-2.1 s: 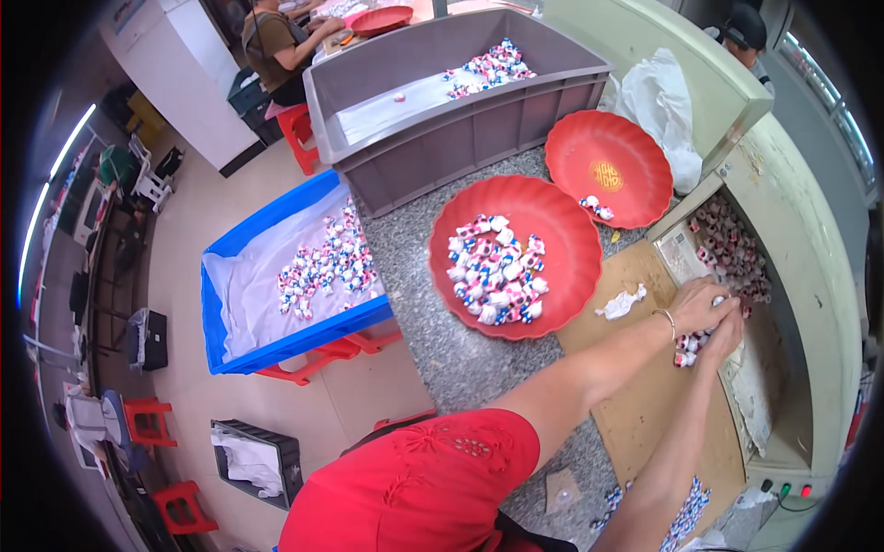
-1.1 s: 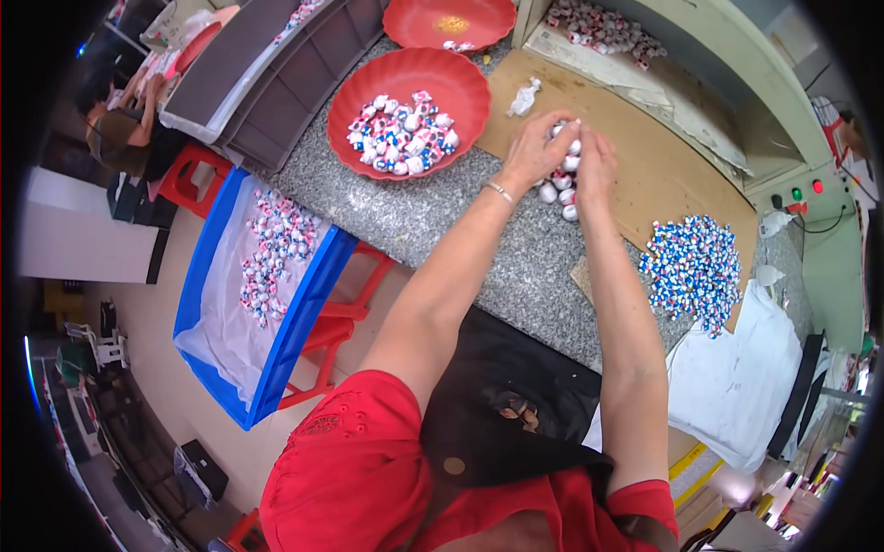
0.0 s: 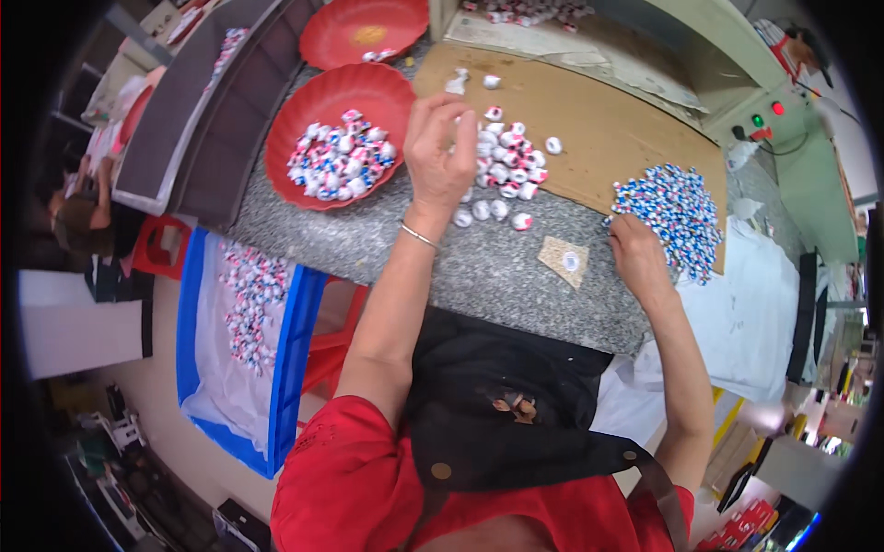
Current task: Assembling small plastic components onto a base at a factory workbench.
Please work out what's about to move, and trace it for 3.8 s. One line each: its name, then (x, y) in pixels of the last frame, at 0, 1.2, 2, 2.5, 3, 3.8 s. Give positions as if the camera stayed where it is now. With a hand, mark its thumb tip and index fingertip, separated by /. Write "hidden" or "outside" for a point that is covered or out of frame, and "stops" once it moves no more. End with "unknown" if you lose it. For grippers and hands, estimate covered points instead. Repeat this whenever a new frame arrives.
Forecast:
white and pink toy head: hidden (502, 272) (553, 283) (547, 296) (344, 177) hidden
small blue toy body: hidden hidden (569, 282) (557, 297) (356, 170) hidden
white and pink toy head: (522, 221) (522, 221) (522, 221) (522, 221) (522, 221) (516, 252)
small blue toy body: hidden (597, 218) (597, 218) (597, 218) (596, 215) (595, 267)
left hand: (466, 120)/(464, 115) (504, 290)/(513, 255) (545, 294)/(554, 266) (544, 294)/(563, 289) (359, 190)/(356, 157) (517, 267)/(529, 243)
right hand: (613, 239)/(614, 233) (580, 269)/(579, 260) (576, 284)/(570, 276) (561, 300)/(558, 292) (602, 220)/(605, 212) (605, 276)/(598, 268)

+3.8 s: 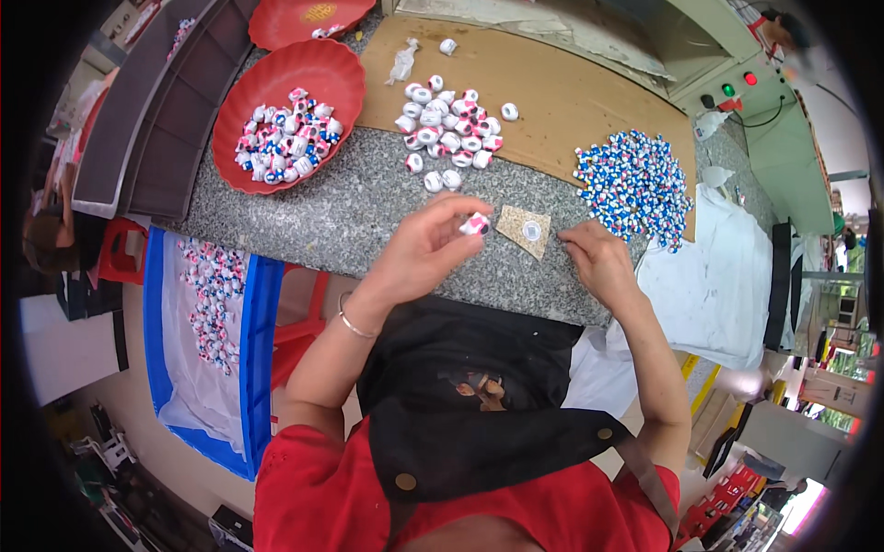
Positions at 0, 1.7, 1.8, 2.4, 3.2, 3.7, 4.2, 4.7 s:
white and pink toy head: (475, 224) (485, 248) (482, 247) (504, 244) (469, 226) (405, 184) (488, 244) (474, 258)
small blue toy body: (561, 237) hidden hidden (538, 236) (485, 228) (420, 181) (505, 244) (483, 258)
left hand: (477, 239)/(489, 214) (477, 260)/(488, 234) (478, 260)/(487, 232) (501, 259)/(506, 232) (458, 229)/(476, 212) (384, 186)/(403, 160) (482, 248)/(505, 225) (474, 265)/(497, 238)
right hand: (572, 247)/(565, 239) (546, 236)/(544, 229) (544, 235)/(542, 229) (541, 243)/(536, 238) (544, 236)/(539, 225) (533, 211)/(528, 197) (509, 254)/(505, 237) (498, 263)/(492, 255)

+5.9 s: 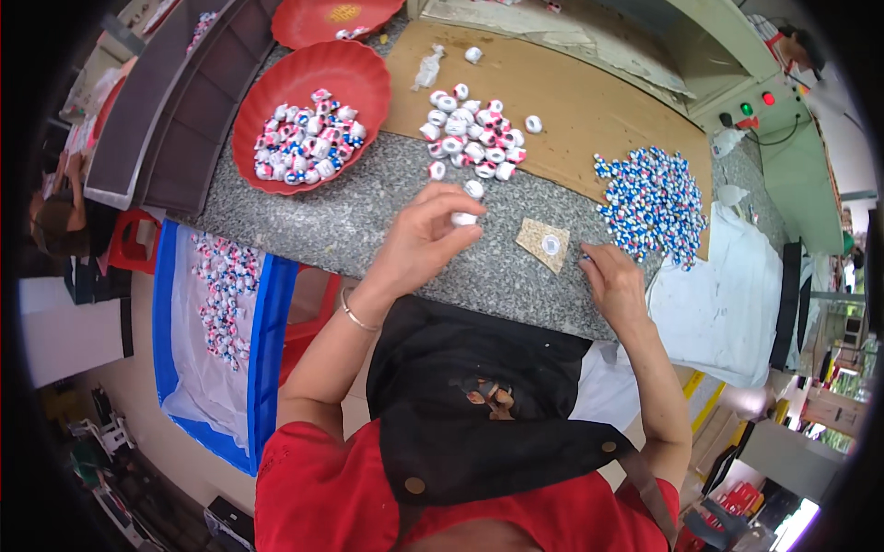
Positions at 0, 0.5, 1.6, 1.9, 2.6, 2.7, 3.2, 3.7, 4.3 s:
white and pink toy head: (464, 218) (497, 270) (524, 255) (538, 282) (366, 182) (300, 152) hidden hidden hidden
small blue toy body: (584, 255) (581, 266) (557, 252) (554, 281) (379, 174) (309, 143) hidden hidden hidden
white and pink toy head: (474, 189) (474, 189) (474, 189) (474, 189) (474, 189) (474, 189) (486, 222) (498, 256) (498, 260)
small blue toy body: hidden hidden hidden hidden hidden hidden hidden (578, 259) (550, 246)
left hand: (476, 227)/(480, 210) (494, 281)/(507, 252) (520, 268)/(526, 243) (529, 295)/(548, 272) (374, 185)/(377, 160) (315, 163)/(310, 137) (484, 206)/(480, 189) (494, 272)/(503, 240) (498, 274)/(503, 248)
right hand: (586, 263)/(584, 249) (585, 272)/(585, 262) (561, 260)/(558, 249) (558, 285)/(552, 273) (600, 198)/(601, 183) (603, 179)/(603, 165) (598, 180)/(600, 169) (581, 267)/(583, 261) (557, 252)/(556, 245)

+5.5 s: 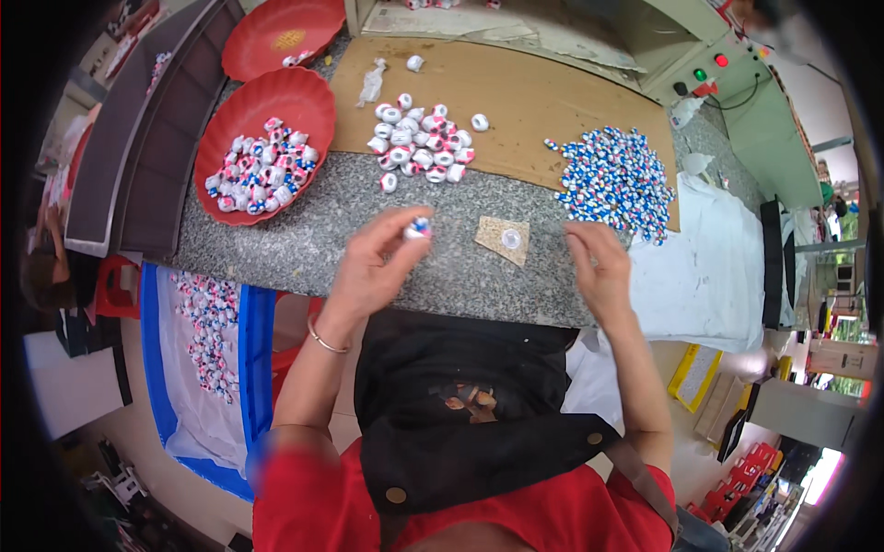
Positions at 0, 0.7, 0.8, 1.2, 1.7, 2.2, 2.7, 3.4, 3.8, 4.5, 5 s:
white and pink toy head: (456, 172) (443, 218) (441, 225) (433, 253) (445, 261) (478, 259) (497, 284) hidden hidden hidden hidden
small blue toy body: hidden (560, 244) (549, 250) (548, 250) (518, 240) (520, 248) (513, 283) hidden hidden hidden hidden
white and pink toy head: hidden hidden hidden (443, 174) (443, 174) (443, 174) (443, 174) (443, 174) (446, 204) (453, 262) (467, 252)
left hand: (423, 242)/(427, 213) (466, 179)/(472, 168) (462, 179)/(468, 171) (432, 267)/(434, 243) (442, 270)/(451, 244) (485, 273)/(483, 244) (497, 289)/(514, 275) (302, 179)/(294, 153) (447, 179)/(455, 173) (462, 277)/(471, 238) (472, 271)/(474, 237)
right hand: (572, 242)/(569, 227) (562, 253)/(558, 240) (553, 256)/(550, 244) (552, 256)/(549, 247) (524, 243)/(521, 237) (521, 257)/(516, 248) (514, 290)/(509, 278) (588, 239)/(585, 227) (583, 254)/(580, 244) (526, 240)/(525, 232) (522, 242)/(523, 237)

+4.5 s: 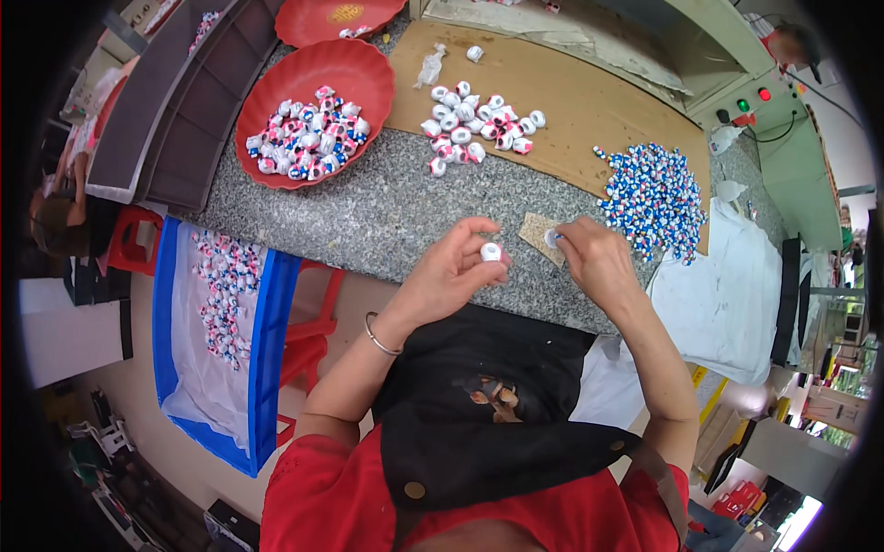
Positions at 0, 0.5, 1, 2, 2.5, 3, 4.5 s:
white and pink toy head: (490, 253) (505, 245) (533, 268) hidden hidden hidden hidden
small blue toy body: (558, 236) (552, 237) (548, 263) hidden hidden hidden hidden
white and pink toy head: (537, 119) (537, 119) (537, 119) (537, 119) hidden hidden (542, 261)
small blue toy body: hidden hidden hidden hidden hidden (581, 257) (551, 255)
left hand: (499, 269)/(510, 231) (509, 264)/(513, 230) (528, 282)/(543, 253) (316, 136)/(310, 105) (527, 128)/(532, 117) (489, 220)/(500, 199) (535, 272)/(542, 244)
right hand: (562, 241)/(562, 232) (557, 242)/(559, 238) (553, 269)/(546, 262) (596, 158)/(598, 150) (589, 267)/(582, 254) (588, 261)/(583, 251) (555, 258)/(547, 253)

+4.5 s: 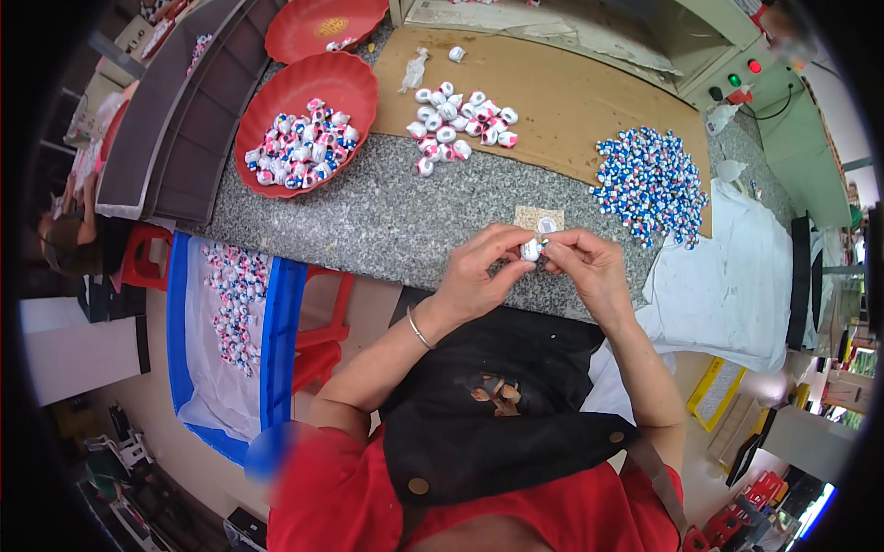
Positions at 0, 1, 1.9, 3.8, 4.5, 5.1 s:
white and pink toy head: (530, 250) (324, 141) hidden hidden hidden hidden
white and pink toy head: hidden hidden hidden (530, 257) (412, 187) hidden
small blue toy body: hidden hidden (594, 238) (546, 255) (428, 182) hidden
white and pink toy head: hidden hidden hidden (480, 164) (480, 164) (481, 196)
left hand: (529, 262)/(533, 234) (328, 156)/(327, 133) (512, 144)/(516, 136) (525, 266)/(538, 242) (422, 195)/(430, 174) (489, 180)/(490, 164)
right hand: (548, 248)/(541, 243) (601, 148)/(601, 141) (596, 244)/(592, 232) (550, 260)/(545, 251) (594, 225)/(591, 209) (593, 249)/(592, 237)

